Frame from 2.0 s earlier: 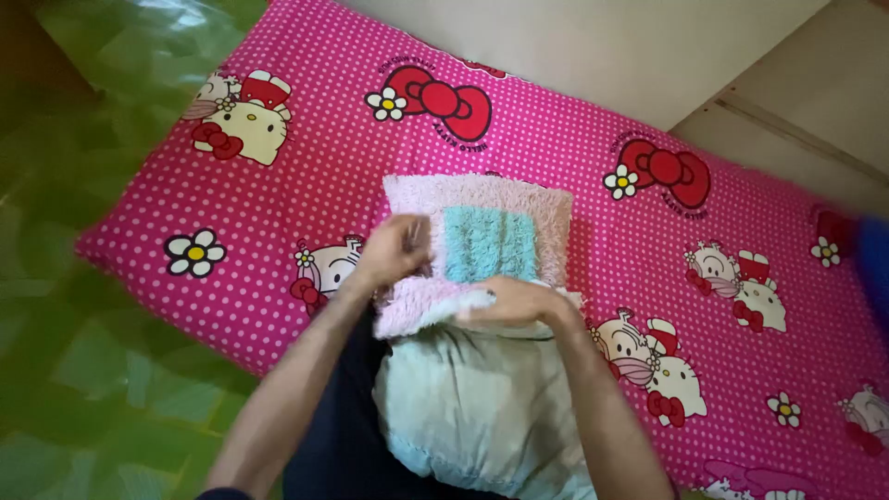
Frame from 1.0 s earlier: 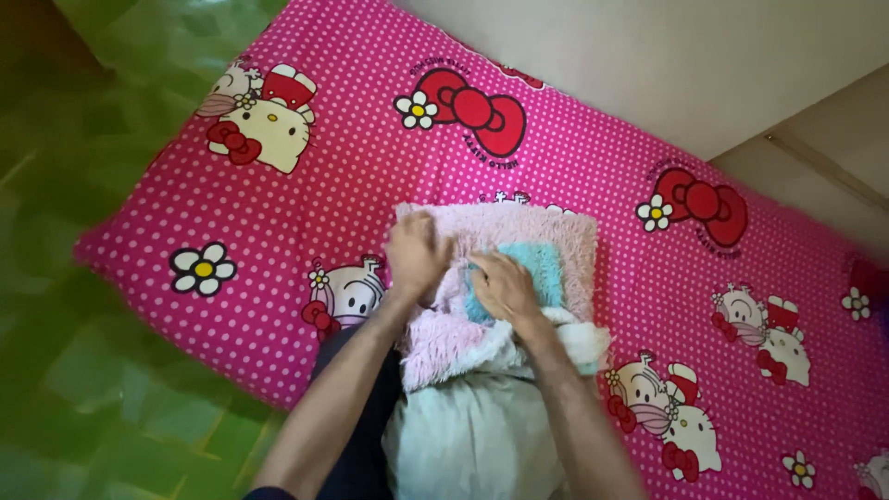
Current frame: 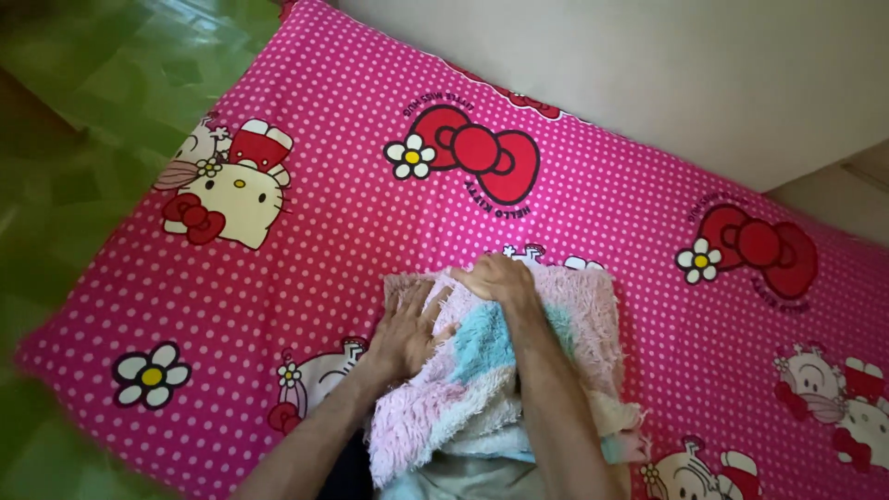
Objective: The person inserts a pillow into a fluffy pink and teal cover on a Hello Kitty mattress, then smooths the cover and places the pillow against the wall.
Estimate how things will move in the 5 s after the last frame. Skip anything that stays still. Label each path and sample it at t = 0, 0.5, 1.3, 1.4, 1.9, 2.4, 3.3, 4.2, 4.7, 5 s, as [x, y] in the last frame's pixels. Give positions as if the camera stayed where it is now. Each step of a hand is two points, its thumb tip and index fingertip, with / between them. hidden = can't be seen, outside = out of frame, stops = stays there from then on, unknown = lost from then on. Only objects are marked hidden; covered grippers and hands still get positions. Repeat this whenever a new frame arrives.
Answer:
fluffy pink and teal pillow cover: [503, 354] [520, 417] outside outside [576, 490] [536, 396] [533, 329] [539, 373] [531, 341] [533, 340]
pale green stained pillow: [479, 479] outside outside outside outside outside [469, 454] [465, 484] [467, 478] [467, 471]
left hand: [455, 329]/[447, 293] [504, 386]/[492, 304] outside/[577, 401] outside/[693, 468] outside/[637, 441] [609, 403]/[605, 349] [583, 334]/[590, 288] [580, 409]/[596, 367] [593, 368]/[588, 324] [584, 376]/[589, 320]
right hand: [448, 269]/[481, 275] [540, 330]/[545, 338] outside/[686, 482] outside/[688, 494] outside/[735, 475] [628, 429]/[653, 406] [591, 324]/[604, 311] [583, 397]/[626, 386] [593, 352]/[607, 349] [596, 353]/[609, 350]

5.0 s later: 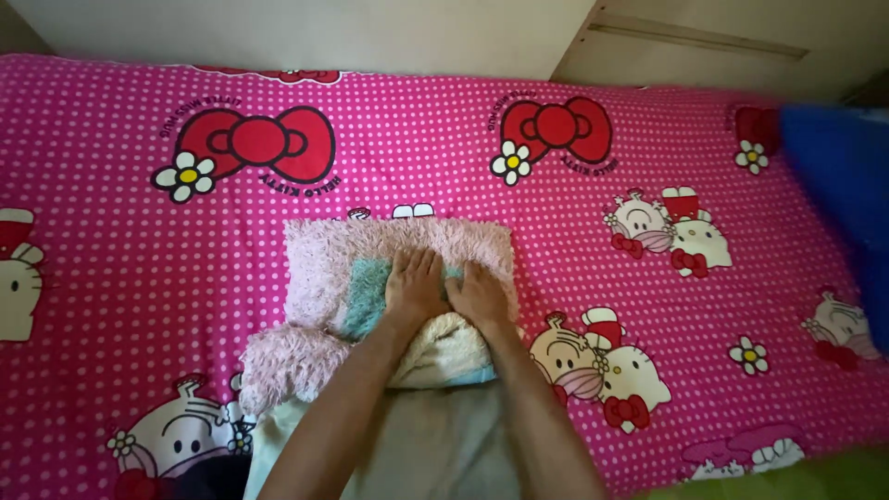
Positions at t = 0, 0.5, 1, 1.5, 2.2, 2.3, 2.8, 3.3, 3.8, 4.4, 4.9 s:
fluffy pink and teal pillow cover: [394, 297] [394, 316] [400, 310] [402, 288] [403, 310] [406, 304] [407, 294] [414, 312] [401, 303] [394, 320] [401, 302]
left hand: [451, 308]/[438, 256] [427, 353]/[403, 296] [348, 346]/[341, 306] [347, 309]/[341, 285] [321, 289]/[315, 290] [329, 277]/[324, 287] [325, 255]/[307, 266] [319, 260]/[316, 279] [319, 278]/[316, 284] [351, 271]/[353, 259] [387, 276]/[391, 264]
right hand: [452, 283]/[465, 275] [430, 328]/[451, 298] [341, 314]/[348, 280] [336, 263]/[346, 254] [339, 303]/[341, 293] [339, 302]/[335, 285] [317, 276]/[328, 271] [323, 317]/[335, 311] [313, 287]/[326, 271] [367, 304]/[381, 272] [391, 276]/[392, 277]

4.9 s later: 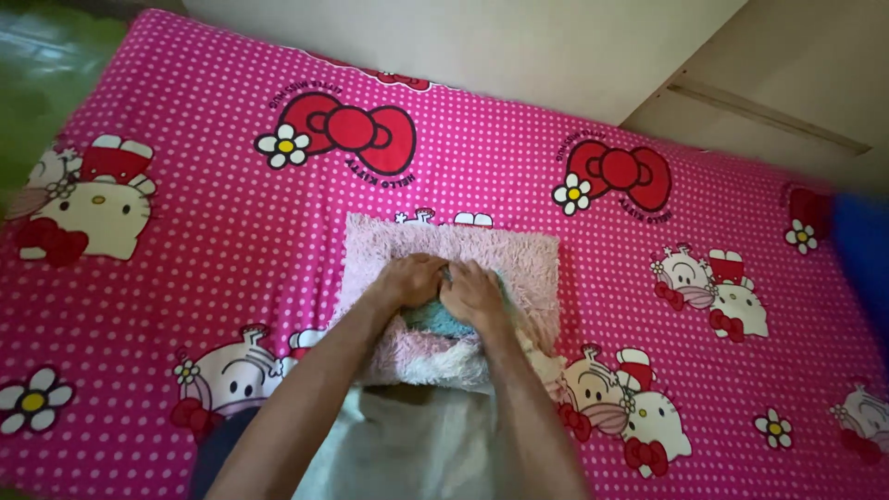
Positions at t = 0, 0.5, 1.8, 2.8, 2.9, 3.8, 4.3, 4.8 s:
fluffy pink and teal pillow cover: [451, 299] [446, 304] [449, 296] [452, 304] [453, 308] [432, 331] [440, 318] [440, 321]
left hand: [443, 272]/[447, 263] [434, 277]/[436, 277] [477, 290]/[479, 282] [360, 349]/[373, 335] [365, 343]/[378, 330] [365, 404]/[370, 364] [374, 374]/[373, 341] [379, 406]/[380, 383]
right hand: [451, 272]/[449, 274] [437, 281]/[446, 288] [484, 280]/[502, 284] [417, 365]/[414, 340] [416, 363]/[413, 342] [371, 414]/[392, 389] [406, 376]/[409, 349] [465, 387]/[456, 357]

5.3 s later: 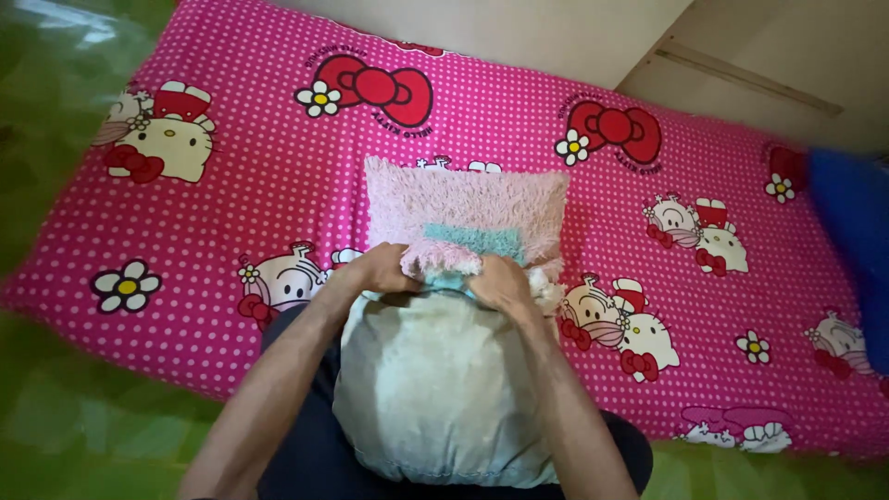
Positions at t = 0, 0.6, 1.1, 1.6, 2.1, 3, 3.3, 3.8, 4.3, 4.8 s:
fluffy pink and teal pillow cover: [467, 226] [467, 231] [474, 233] [469, 235] [472, 239] [472, 223] [498, 148] [443, 165] [428, 161] [417, 152]
pale green stained pillow: [442, 382] [442, 382] [442, 382] [442, 382] [442, 382] [451, 356] [448, 281] [415, 288] [404, 294] [425, 294]
left hand: [427, 291]/[417, 263] [476, 296]/[466, 279] [505, 316]/[507, 269] [507, 312]/[493, 296] [506, 317]/[492, 295] [414, 260]/[400, 223] [437, 142]/[427, 96] [388, 190]/[384, 164] [356, 205]/[335, 153] [368, 223]/[368, 219]
right hand: [474, 283]/[477, 284] [508, 312]/[520, 275] [524, 303]/[516, 288] [513, 317]/[530, 299] [514, 321]/[529, 299] [513, 302]/[534, 281] [541, 227]/[571, 214] [498, 243]/[531, 231] [378, 204]/[382, 143] [385, 194]/[410, 178]

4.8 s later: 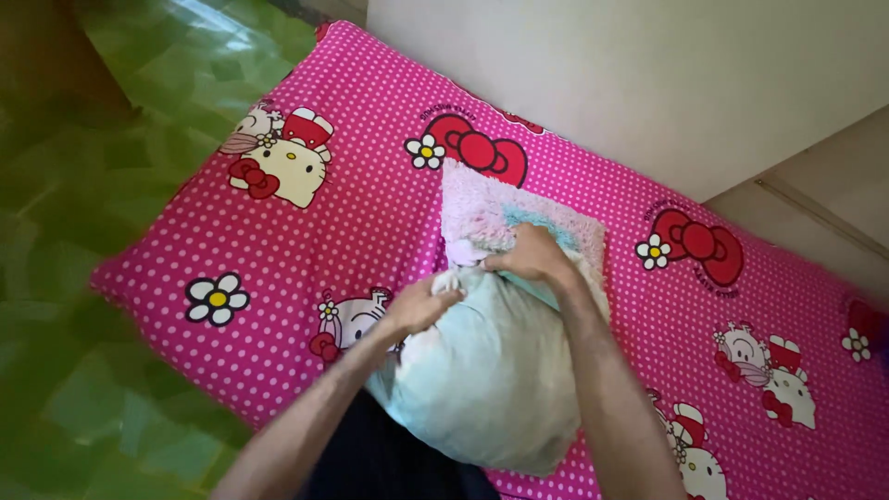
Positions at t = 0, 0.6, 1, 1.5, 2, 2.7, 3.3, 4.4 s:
fluffy pink and teal pillow cover: [524, 233] [518, 244] [514, 253] [518, 256] [513, 265] [530, 262] [525, 265] [520, 269]
pale green stained pillow: [479, 364] [481, 383] [479, 389] [477, 392] [482, 392] [487, 397] [482, 393] [468, 390]
left hand: [463, 294]/[457, 285] [486, 302]/[470, 291] [462, 305]/[448, 307] [456, 314]/[426, 288] [460, 313]/[438, 288] [517, 325]/[547, 307] [487, 336]/[488, 321] [540, 379]/[552, 343]
right hand: [484, 267]/[507, 254] [460, 299]/[477, 265] [452, 311]/[472, 309] [470, 322]/[482, 302] [451, 338]/[461, 315] [517, 334]/[522, 326] [560, 331]/[595, 299] [568, 348]/[572, 344]

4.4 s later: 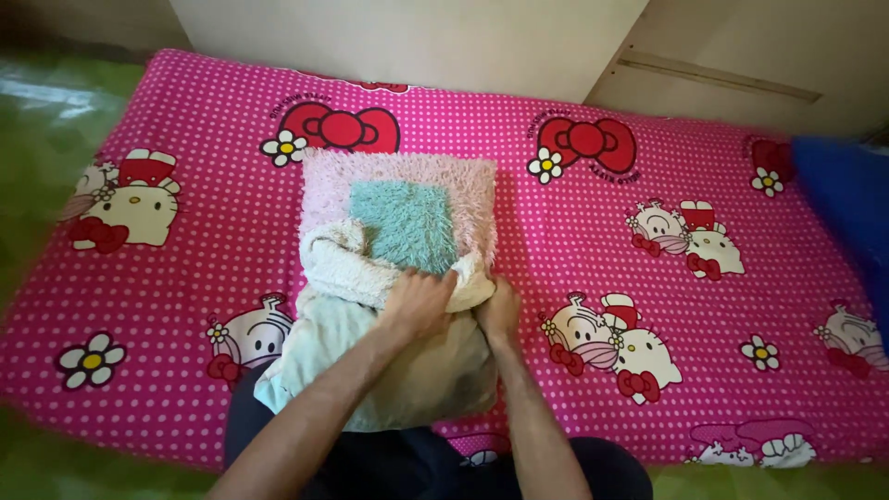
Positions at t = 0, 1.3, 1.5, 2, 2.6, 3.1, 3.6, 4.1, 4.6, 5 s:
fluffy pink and teal pillow cover: [399, 228] [376, 198] [359, 164] [219, 114] [149, 106] [153, 121] [223, 156] [267, 183] [259, 184] [249, 194]
pale green stained pillow: [389, 358] [372, 332] [324, 314] [201, 315] [171, 312] [179, 276] [351, 239] [385, 273] [394, 274] [388, 281]
left hand: [447, 323]/[448, 285] [414, 236]/[416, 210] [337, 190]/[332, 169] [106, 228]/[123, 193] [110, 274]/[99, 246] [149, 278]/[134, 265] [289, 279]/[257, 273] [350, 327]/[344, 332] [295, 271]/[277, 253] [319, 300]/[300, 275]
right hand: [474, 285]/[481, 280] [404, 237]/[411, 220] [341, 203]/[352, 195] [121, 198]/[125, 174] [153, 225]/[147, 207] [252, 233]/[299, 235] [388, 178]/[417, 166] [427, 218]/[442, 193] [291, 249]/[264, 222] [303, 241]/[302, 242]

